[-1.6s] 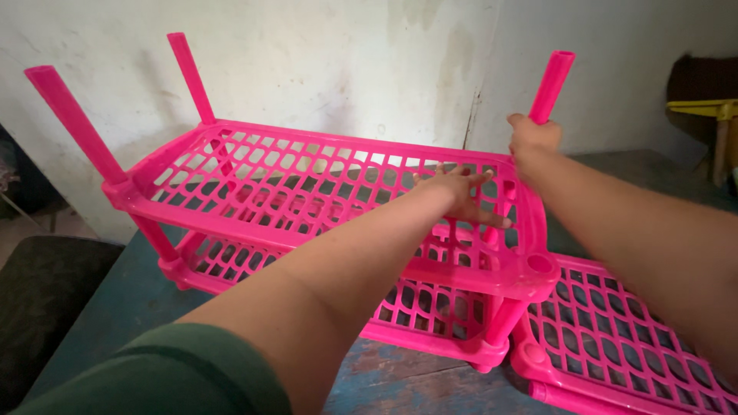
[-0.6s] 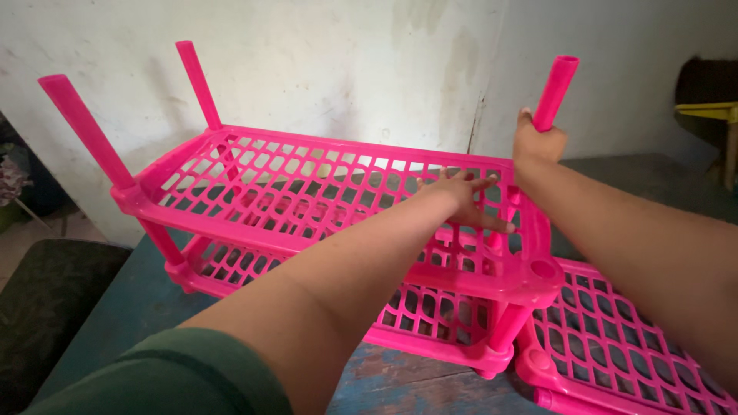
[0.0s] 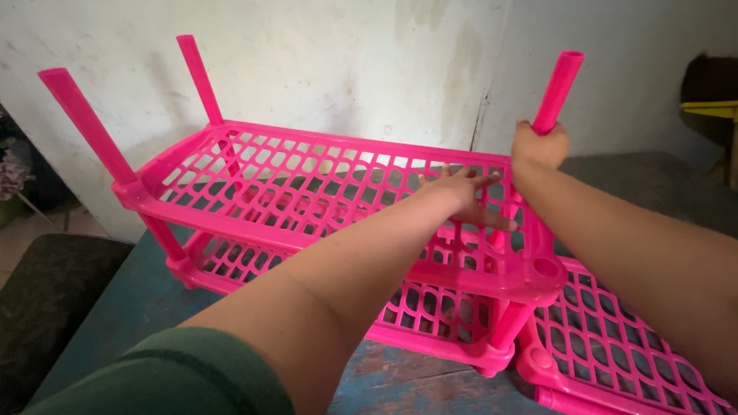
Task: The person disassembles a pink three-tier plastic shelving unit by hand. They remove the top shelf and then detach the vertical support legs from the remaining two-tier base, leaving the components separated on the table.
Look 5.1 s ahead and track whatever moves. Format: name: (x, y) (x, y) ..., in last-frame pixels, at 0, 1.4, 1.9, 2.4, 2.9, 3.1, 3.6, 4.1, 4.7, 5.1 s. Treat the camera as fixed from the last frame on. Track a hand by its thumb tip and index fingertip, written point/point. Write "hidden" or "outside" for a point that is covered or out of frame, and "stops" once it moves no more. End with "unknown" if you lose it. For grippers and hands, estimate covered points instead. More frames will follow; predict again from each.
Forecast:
pink plastic support leg: (552, 101) (557, 107) (570, 55) (599, 96) (671, 146) outside outside outside outside outside
right hand: (525, 121)/(533, 127) (530, 116)/(534, 133) (536, 53)/(543, 75) (546, 100)/(559, 116) (623, 160)/(614, 162) (691, 195)/(670, 192) outside/(727, 334) outside outside outside

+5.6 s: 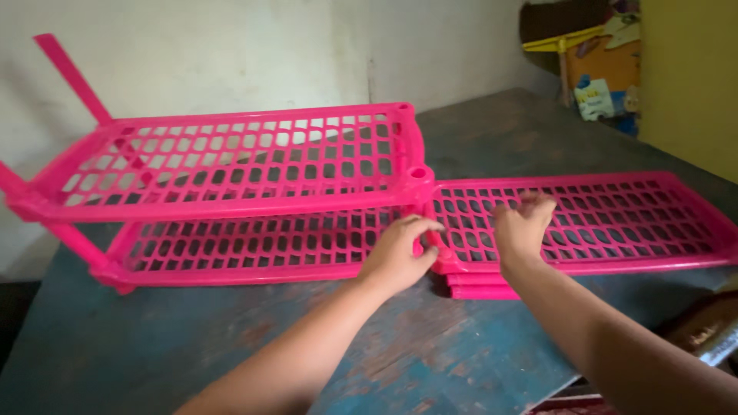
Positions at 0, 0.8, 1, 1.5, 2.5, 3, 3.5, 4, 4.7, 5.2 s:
pink plastic support leg: (8, 180) (8, 180) (8, 180) (8, 180) (8, 180) (8, 180) outside outside (3, 161) (30, 161)
left hand: (434, 251)/(438, 230) (169, 209)/(169, 186) (145, 206)/(146, 187) (118, 211)/(128, 201) outside outside outside outside (5, 244)/(21, 193) (1, 251)/(25, 189)
right hand: (499, 212)/(524, 194) (236, 192)/(245, 164) (217, 209)/(231, 178) (202, 213)/(224, 184) (2, 194)/(40, 165) outside outside outside outside outside

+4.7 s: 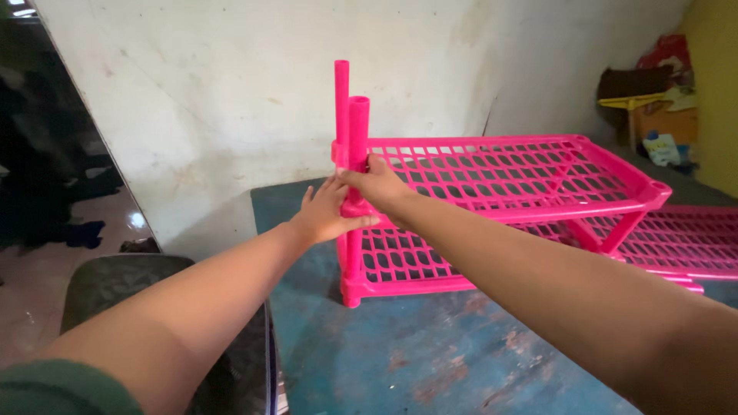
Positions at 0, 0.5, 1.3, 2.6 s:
pink plastic support leg: (357, 149) (373, 151) (381, 153) (421, 148)
left hand: (375, 225)/(354, 180) (374, 231)/(362, 177) (382, 231)/(377, 181) (399, 231)/(405, 178)
right hand: (341, 171)/(348, 167) (345, 156)/(347, 160) (359, 174)/(362, 171) (381, 127)/(388, 146)

